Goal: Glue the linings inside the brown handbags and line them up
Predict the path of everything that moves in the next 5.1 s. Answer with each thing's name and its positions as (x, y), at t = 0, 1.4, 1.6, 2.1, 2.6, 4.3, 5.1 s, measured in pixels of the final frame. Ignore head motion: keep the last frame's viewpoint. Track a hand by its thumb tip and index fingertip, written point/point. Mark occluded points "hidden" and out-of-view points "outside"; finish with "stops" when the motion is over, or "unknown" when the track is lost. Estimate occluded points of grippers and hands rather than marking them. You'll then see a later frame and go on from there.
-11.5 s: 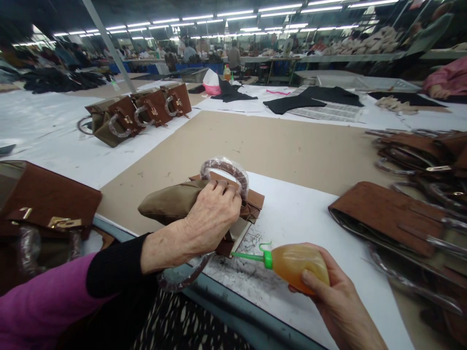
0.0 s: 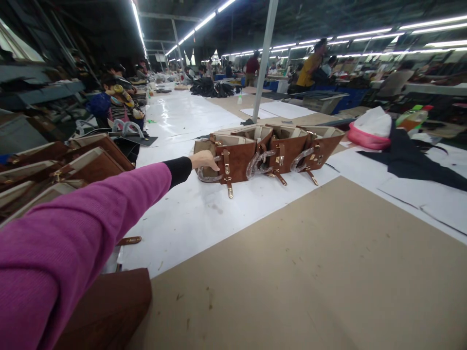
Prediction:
brown handbag with olive lining: (228, 160) (193, 241) stops

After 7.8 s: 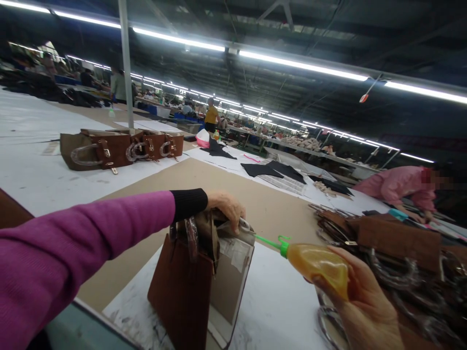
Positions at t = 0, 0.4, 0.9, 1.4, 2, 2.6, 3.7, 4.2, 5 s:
glue bottle with green nozzle: (317, 266) (315, 276) (318, 272) (316, 279) (311, 316) outside (267, 287) (262, 282) (259, 301)
brown handbag with olive lining: (198, 277) (199, 280) (200, 280) (201, 287) (205, 285) (205, 282) (188, 273) (185, 281) (181, 287)
left hand: (236, 243)/(234, 232) (236, 241)/(235, 235) (237, 239)/(238, 237) (238, 238)/(238, 238) (238, 239)/(238, 239) (238, 240)/(240, 240) (218, 243)/(216, 245) (213, 252)/(214, 255) (200, 272)/(210, 264)
right hand: (315, 275)/(327, 251) (314, 288)/(325, 262) (317, 282)/(329, 258) (314, 288)/(323, 262) (311, 332)/(315, 295) outside/(299, 327) (267, 290)/(275, 277) (259, 285)/(267, 271) (260, 300)/(265, 289)

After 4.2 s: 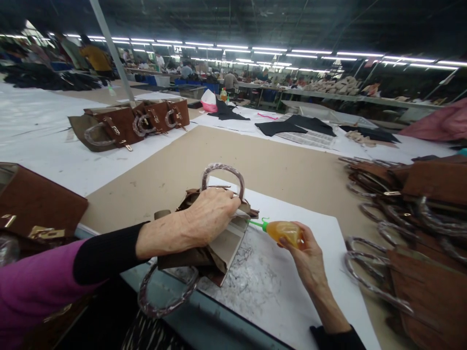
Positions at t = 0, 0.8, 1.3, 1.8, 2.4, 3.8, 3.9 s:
glue bottle with green nozzle: (285, 233) (283, 249) (279, 265) (278, 284) (274, 295) (272, 302) (274, 286)
left hand: (230, 210)/(232, 213) (220, 227)/(230, 220) (223, 224)/(228, 222) (222, 226)/(228, 224) (222, 225)/(229, 223) (222, 225)/(230, 222) (224, 219)/(230, 218)
right hand: (282, 236)/(290, 224) (284, 249)/(288, 239) (280, 267)/(282, 254) (279, 287)/(282, 271) (275, 298)/(278, 279) (276, 297)/(276, 287) (274, 290)/(281, 273)

